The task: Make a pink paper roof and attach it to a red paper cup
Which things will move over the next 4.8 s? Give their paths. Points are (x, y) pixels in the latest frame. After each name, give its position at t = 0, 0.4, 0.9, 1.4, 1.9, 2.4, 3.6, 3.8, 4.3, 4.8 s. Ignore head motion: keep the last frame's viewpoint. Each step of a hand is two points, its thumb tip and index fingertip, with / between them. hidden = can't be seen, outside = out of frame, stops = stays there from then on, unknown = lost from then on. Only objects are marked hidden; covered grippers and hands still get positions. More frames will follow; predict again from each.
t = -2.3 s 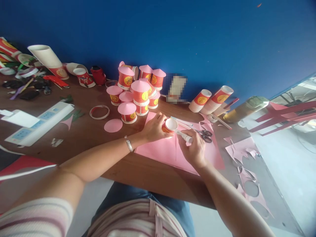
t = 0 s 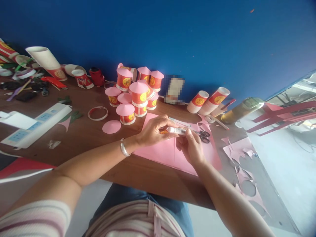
white glue tube: (177, 131) (176, 128) (176, 127) (175, 127) (175, 127) (177, 129) (178, 128) (178, 127) (179, 126) (181, 126)
left hand: (180, 136)/(177, 129) (177, 131)/(171, 128) (176, 129)/(167, 129) (177, 130)/(166, 130) (176, 129)/(167, 129) (176, 130)/(173, 124) (176, 127)/(175, 120) (174, 128)/(179, 118) (172, 131)/(181, 119) (170, 129)/(180, 123)
right hand: (186, 129)/(180, 137) (184, 131)/(181, 128) (179, 134)/(181, 131) (182, 132)/(180, 134) (178, 134)/(178, 131) (180, 134)/(178, 137) (181, 132)/(179, 138) (181, 132)/(179, 138) (183, 131)/(180, 136) (184, 130)/(182, 135)

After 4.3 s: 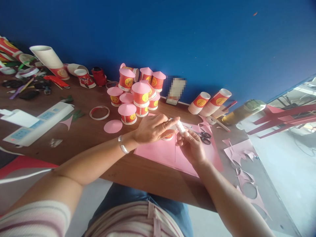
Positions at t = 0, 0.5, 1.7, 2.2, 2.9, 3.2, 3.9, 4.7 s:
left hand: (173, 132)/(183, 119) (172, 130)/(182, 123) (170, 129)/(181, 116) (170, 128)/(182, 118) (165, 124)/(180, 114) (166, 125)/(181, 118) (168, 129)/(183, 119) (171, 128)/(185, 123)

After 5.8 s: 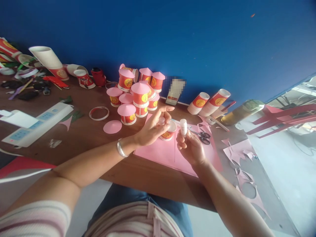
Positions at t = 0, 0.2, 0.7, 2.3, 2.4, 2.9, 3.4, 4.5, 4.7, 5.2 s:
white glue tube: (184, 128) (183, 128) (177, 129) (178, 130) (178, 131) (185, 119) (189, 122) stops
left hand: (170, 126)/(175, 112) (170, 124)/(175, 117) (167, 125)/(171, 106) (169, 120)/(183, 119) (173, 124)/(187, 122) (155, 103)/(158, 100) (164, 115)/(165, 112) (116, 133)/(114, 119) (116, 134)/(116, 121) (114, 136)/(114, 129)
right hand: (186, 131)/(182, 135) (186, 132)/(182, 137) (183, 133)/(180, 132) (182, 136)/(182, 134) (180, 137)/(179, 136) (189, 124)/(190, 126) (194, 127)/(192, 125) (193, 127)/(192, 124) (194, 128)/(192, 124) (186, 136)/(184, 134)

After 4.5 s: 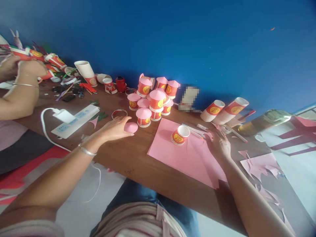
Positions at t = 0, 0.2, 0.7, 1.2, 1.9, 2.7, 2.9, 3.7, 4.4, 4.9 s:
red paper cup: (181, 135) (181, 135) (181, 135) (186, 134) (189, 138) stops
pink paper cone roof: (130, 127) (132, 129) (133, 131) (178, 138) (194, 130) (190, 131) stops
left hand: (133, 133)/(132, 120) (133, 134)/(133, 122) (132, 135)/(132, 129) (175, 145)/(176, 133) (186, 125)/(182, 120) (182, 125)/(181, 124) (182, 125)/(181, 123) (182, 126)/(180, 123) (184, 123)/(181, 126) (186, 124)/(181, 126)
right hand: (206, 134)/(205, 131) (208, 135)/(206, 131) (199, 142)/(197, 140) (184, 146)/(179, 143) (199, 129)/(197, 139) (195, 131)/(191, 137) (194, 132)/(192, 137) (194, 132)/(190, 137) stops

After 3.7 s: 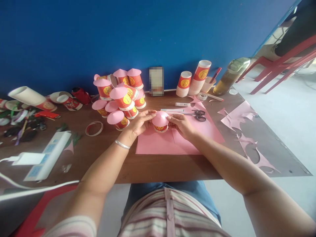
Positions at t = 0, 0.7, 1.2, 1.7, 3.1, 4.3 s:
left hand: (156, 115)/(155, 112) (157, 111)/(157, 114) (158, 112)/(156, 114) (158, 114)/(156, 117) (168, 134)/(162, 115) (160, 112)/(161, 117)

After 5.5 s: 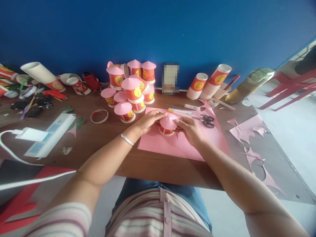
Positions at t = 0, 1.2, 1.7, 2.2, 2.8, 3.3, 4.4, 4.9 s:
left hand: (169, 113)/(164, 118) (169, 115)/(166, 119) (168, 116)/(165, 120) (167, 120)/(160, 121) (170, 123)/(172, 110) (170, 126)/(172, 115) stops
right hand: (174, 119)/(177, 126) (175, 119)/(178, 126) (175, 119)/(178, 126) (175, 119)/(178, 126) (175, 120)/(174, 111) (171, 122)/(168, 115) (174, 123)/(173, 108) (173, 120)/(173, 109)

